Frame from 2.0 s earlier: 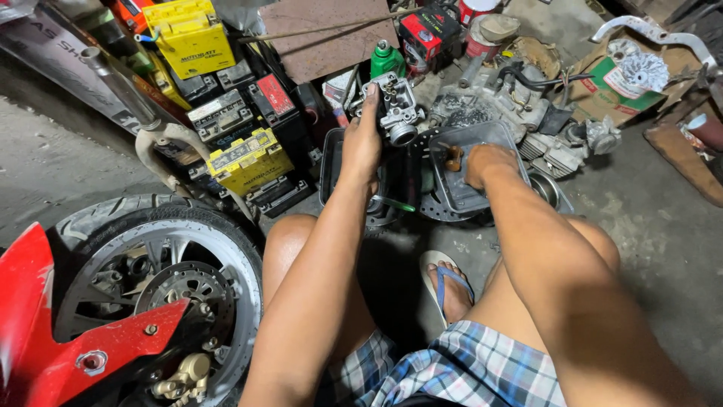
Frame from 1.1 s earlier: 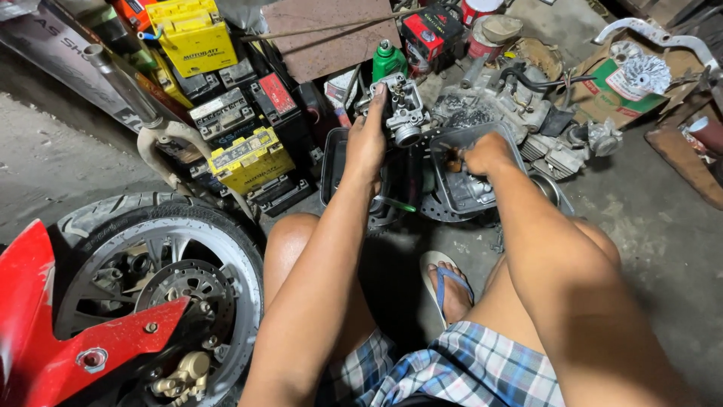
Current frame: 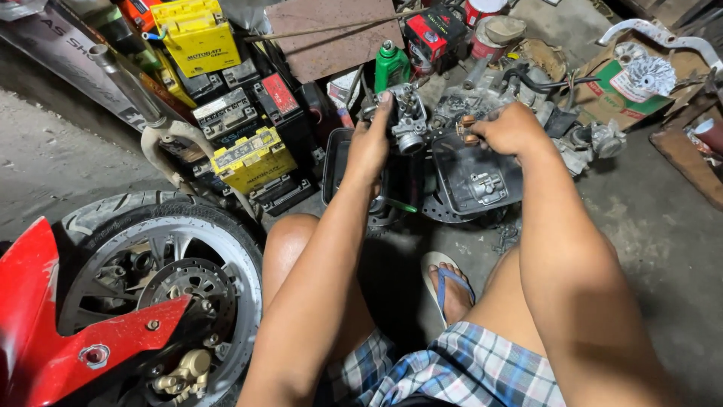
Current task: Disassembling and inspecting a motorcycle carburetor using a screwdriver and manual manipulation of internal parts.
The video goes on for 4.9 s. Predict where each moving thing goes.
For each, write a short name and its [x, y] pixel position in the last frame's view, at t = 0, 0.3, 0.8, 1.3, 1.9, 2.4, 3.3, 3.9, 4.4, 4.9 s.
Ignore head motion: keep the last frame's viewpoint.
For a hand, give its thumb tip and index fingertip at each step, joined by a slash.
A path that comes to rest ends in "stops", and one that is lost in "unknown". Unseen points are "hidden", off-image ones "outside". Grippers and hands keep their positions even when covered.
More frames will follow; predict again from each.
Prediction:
silver carburetor body: [404, 115] [419, 119] [423, 142] [427, 141] [416, 133] [414, 135] [405, 136] [404, 141] [415, 140] [406, 144]
orange-brown carburetor float: [468, 129] [473, 114] [474, 96] [438, 86] [439, 77] [436, 81] [446, 88] [448, 98] [446, 106] [442, 107]
left hand: [393, 103]/[371, 123] [412, 96]/[377, 121] [418, 105]/[425, 121] [425, 103]/[435, 114] [408, 99]/[418, 106] [399, 108]/[404, 112] [390, 109]/[386, 116] [386, 114]/[382, 123] [420, 107]/[427, 122] [415, 107]/[408, 124]
right hand: [478, 130]/[479, 137] [485, 114]/[486, 118] [479, 95]/[480, 101] [440, 87]/[444, 94] [430, 88]/[436, 94] [428, 94]/[433, 98] [456, 78]/[457, 64] [449, 89]/[449, 83] [441, 95]/[439, 92] [440, 96]/[436, 94]

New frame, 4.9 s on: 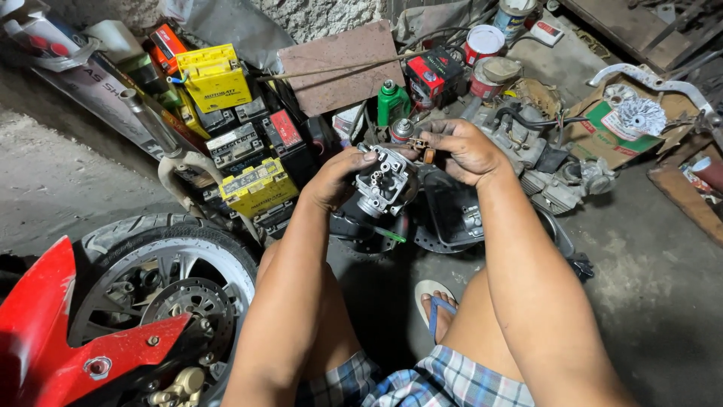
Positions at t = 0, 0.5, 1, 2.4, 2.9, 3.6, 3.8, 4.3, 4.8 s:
silver carburetor body: [384, 181] [385, 179] [383, 177] [383, 152] [386, 158] stops
orange-brown carburetor float: [425, 146] [423, 148] [422, 141] [428, 130] [395, 144] stops
left hand: [391, 149]/[386, 163] [372, 154]/[368, 163] [383, 143]/[399, 155] [367, 125]/[376, 141] [376, 122]/[381, 146] [380, 122]/[388, 136] [379, 127]/[387, 140] [373, 131]/[384, 155] [367, 130]/[376, 155]
right hand: [422, 137]/[419, 135] [425, 140]/[422, 135] [432, 131]/[429, 122] [432, 146]/[440, 108] [400, 156]/[406, 120] stops

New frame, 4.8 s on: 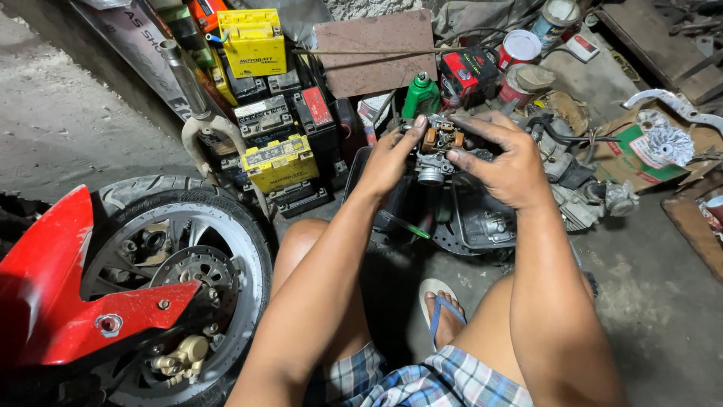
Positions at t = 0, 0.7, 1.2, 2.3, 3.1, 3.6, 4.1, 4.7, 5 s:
silver carburetor body: [434, 153] [434, 152] [435, 153] [428, 154] [434, 155] [444, 160] [488, 167] stops
orange-brown carburetor float: [443, 138] [441, 141] [441, 143] [433, 144] [438, 146] [448, 155] [493, 160] stops
left hand: [417, 122]/[416, 149] [432, 115]/[432, 138] [441, 122]/[437, 127] [422, 114]/[427, 125] [434, 130]/[422, 126] [447, 140]/[432, 132] [494, 145]/[479, 139] [491, 149]/[471, 142] [493, 150]/[470, 141]
right hand: [447, 154]/[457, 119] [445, 156]/[447, 119] [443, 157]/[448, 127] [437, 159]/[442, 129] [459, 128]/[457, 119] [459, 137]/[462, 129] [536, 127]/[526, 129] [471, 204]/[474, 191] [462, 202]/[466, 195]

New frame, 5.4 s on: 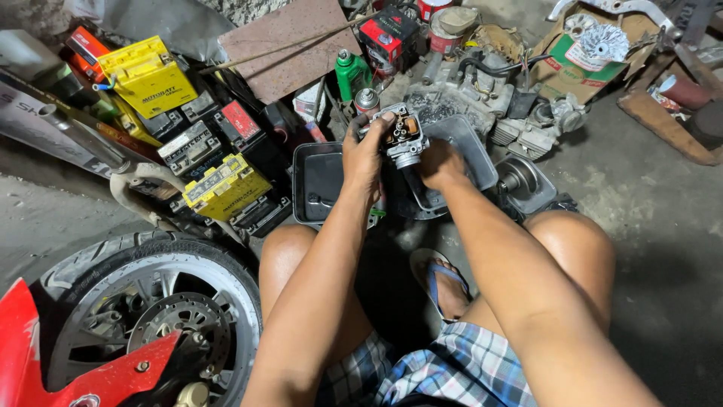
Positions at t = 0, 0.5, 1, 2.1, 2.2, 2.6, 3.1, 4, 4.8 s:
left hand: [399, 113]/[380, 109] [397, 111]/[381, 108] [387, 113]/[372, 112] [389, 114]/[373, 114] [390, 115]/[374, 114] [388, 116]/[372, 114] [389, 115]/[373, 114] [385, 116]/[368, 115] [379, 115]/[363, 113]
right hand: [419, 166]/[428, 157] [438, 183]/[451, 167] [440, 112]/[453, 130] [428, 178]/[430, 139] [427, 171]/[427, 143] [421, 175]/[431, 167] [433, 200]/[456, 180] [416, 175]/[423, 157] [442, 180]/[438, 153]

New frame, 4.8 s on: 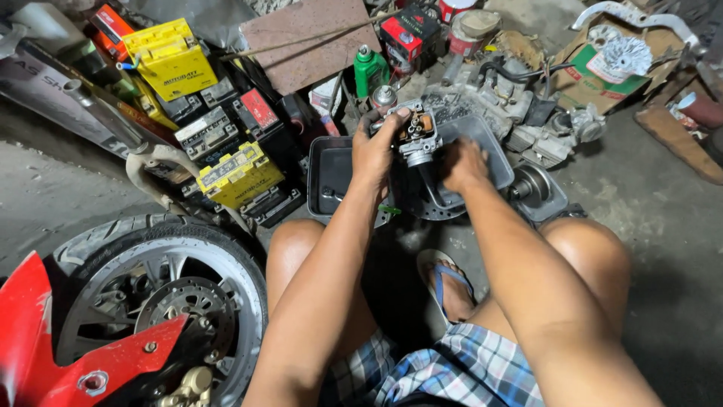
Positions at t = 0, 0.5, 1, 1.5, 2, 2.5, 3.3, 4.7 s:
left hand: [405, 112]/[386, 110] [409, 111]/[390, 110] [405, 113]/[387, 112] [402, 112]/[384, 111] [395, 109]/[378, 112] [389, 110]/[374, 114] [399, 113]/[379, 115] [391, 110]/[373, 113]
right hand: [455, 183]/[453, 155] [451, 183]/[447, 169] [461, 197]/[449, 173] [446, 183]/[457, 157] [446, 123]/[440, 114] [445, 116]/[441, 103] [448, 107]/[445, 99] [445, 192]/[448, 191]

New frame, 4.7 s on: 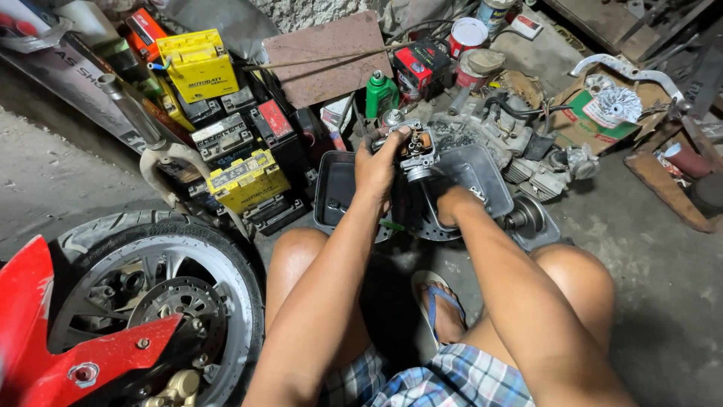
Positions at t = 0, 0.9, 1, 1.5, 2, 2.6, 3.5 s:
right hand: [446, 214]/[449, 213] [444, 129]/[443, 110] [441, 130]/[444, 113] [451, 160]/[450, 148] [434, 195]/[436, 187] [441, 194]/[442, 191] [476, 165]/[476, 160]

